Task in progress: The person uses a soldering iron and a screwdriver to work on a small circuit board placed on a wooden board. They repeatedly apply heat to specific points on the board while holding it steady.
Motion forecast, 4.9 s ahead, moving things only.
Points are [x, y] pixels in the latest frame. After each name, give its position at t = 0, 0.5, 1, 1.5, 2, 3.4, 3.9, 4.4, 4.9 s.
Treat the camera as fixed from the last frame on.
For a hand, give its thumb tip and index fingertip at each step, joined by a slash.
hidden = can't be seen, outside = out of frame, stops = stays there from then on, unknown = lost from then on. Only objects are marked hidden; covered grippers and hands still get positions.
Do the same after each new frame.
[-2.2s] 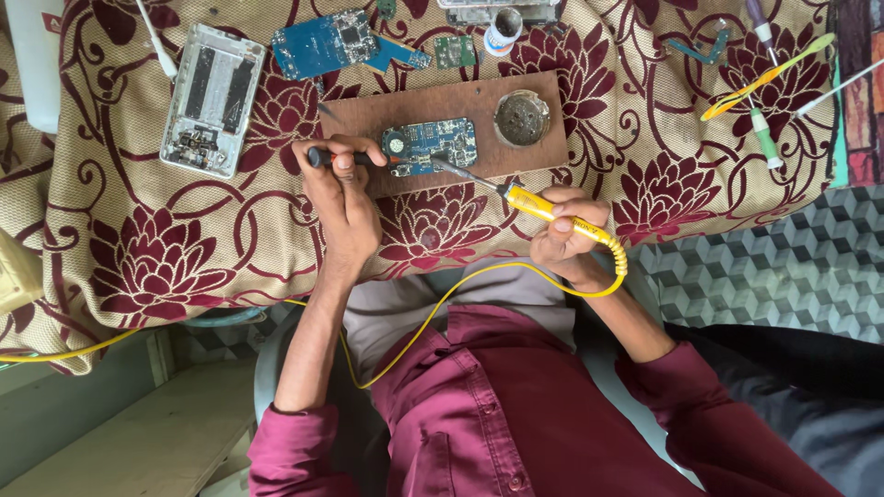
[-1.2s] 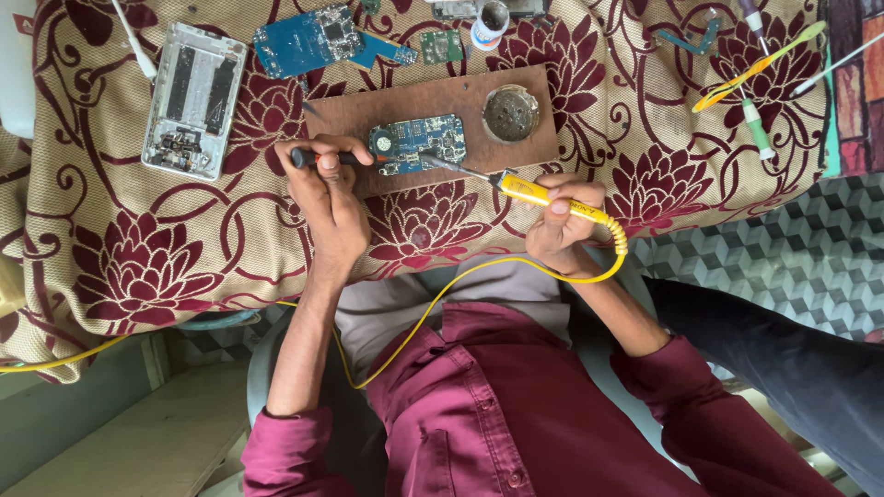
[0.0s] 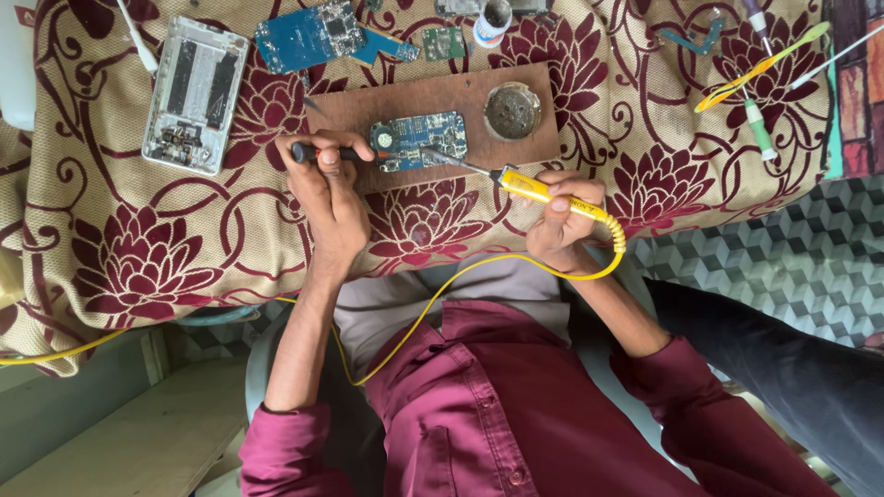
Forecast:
yellow soldering iron: [525, 186] [523, 192] [526, 182] [527, 187] [527, 182] [538, 171] [515, 177] [512, 186] [479, 174]
right hand: [557, 202]/[560, 187] [558, 207]/[559, 195] [559, 199]/[560, 184] [562, 200]/[562, 186] [558, 200]/[559, 186] [578, 183]/[571, 174] [558, 177]/[548, 173] [548, 185]/[542, 184] [504, 166]/[518, 173]

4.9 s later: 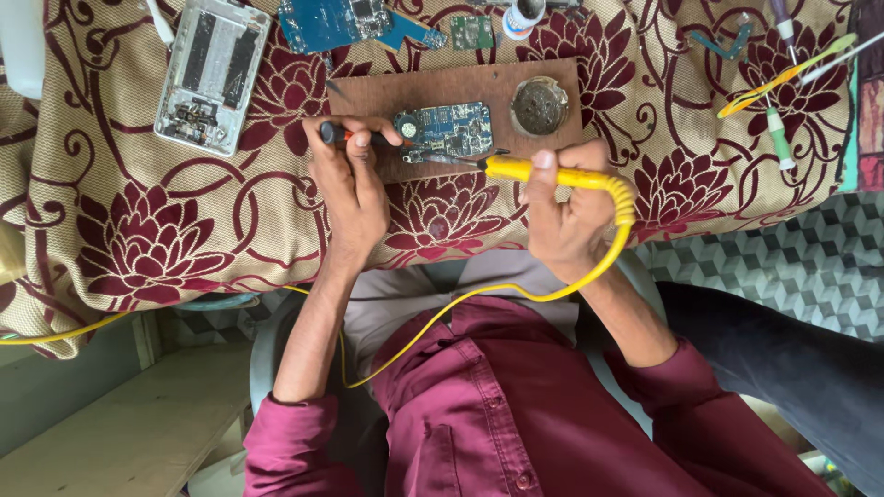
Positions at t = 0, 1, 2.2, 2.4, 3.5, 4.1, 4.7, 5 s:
yellow soldering iron: [511, 168] [533, 119] [527, 111] [533, 128] [549, 182] [533, 192] [526, 207] [531, 205]
right hand: [538, 161]/[552, 170] [515, 110]/[536, 122] [554, 75]/[552, 109] [567, 90]/[558, 121] [595, 188]/[581, 185] [569, 201]/[565, 200] [560, 224]/[561, 216] [563, 219]/[564, 216]

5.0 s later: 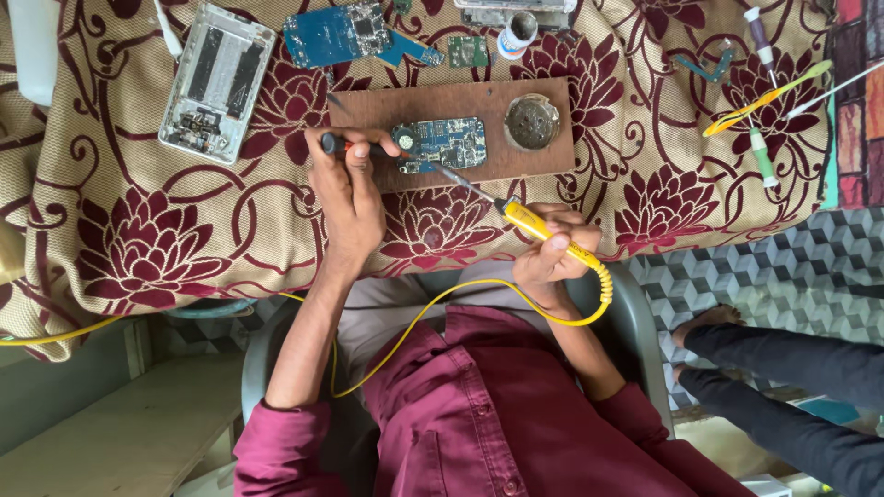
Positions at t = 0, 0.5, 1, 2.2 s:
yellow soldering iron: [525, 220] [531, 214] [534, 209] [538, 184]
right hand: [556, 233]/[557, 230] [563, 230]/[564, 227] [565, 221]/[565, 217] [564, 189]/[574, 182]

